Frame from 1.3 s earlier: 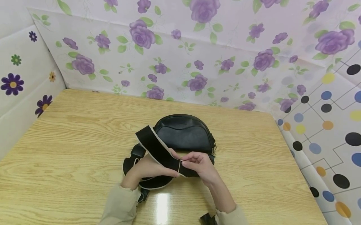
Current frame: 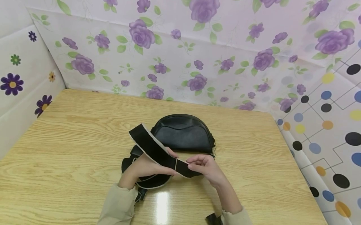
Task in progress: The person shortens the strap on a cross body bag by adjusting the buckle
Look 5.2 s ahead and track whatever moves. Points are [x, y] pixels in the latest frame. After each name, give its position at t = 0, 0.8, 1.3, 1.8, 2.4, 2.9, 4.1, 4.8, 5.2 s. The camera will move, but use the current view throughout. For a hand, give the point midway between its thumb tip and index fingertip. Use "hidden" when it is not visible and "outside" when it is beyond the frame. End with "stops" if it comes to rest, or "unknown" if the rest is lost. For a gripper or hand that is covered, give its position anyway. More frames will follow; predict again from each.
left hand: [175, 163] [176, 163] [177, 163] [178, 162] [178, 163] [181, 164] [179, 162] [180, 162] [183, 162]

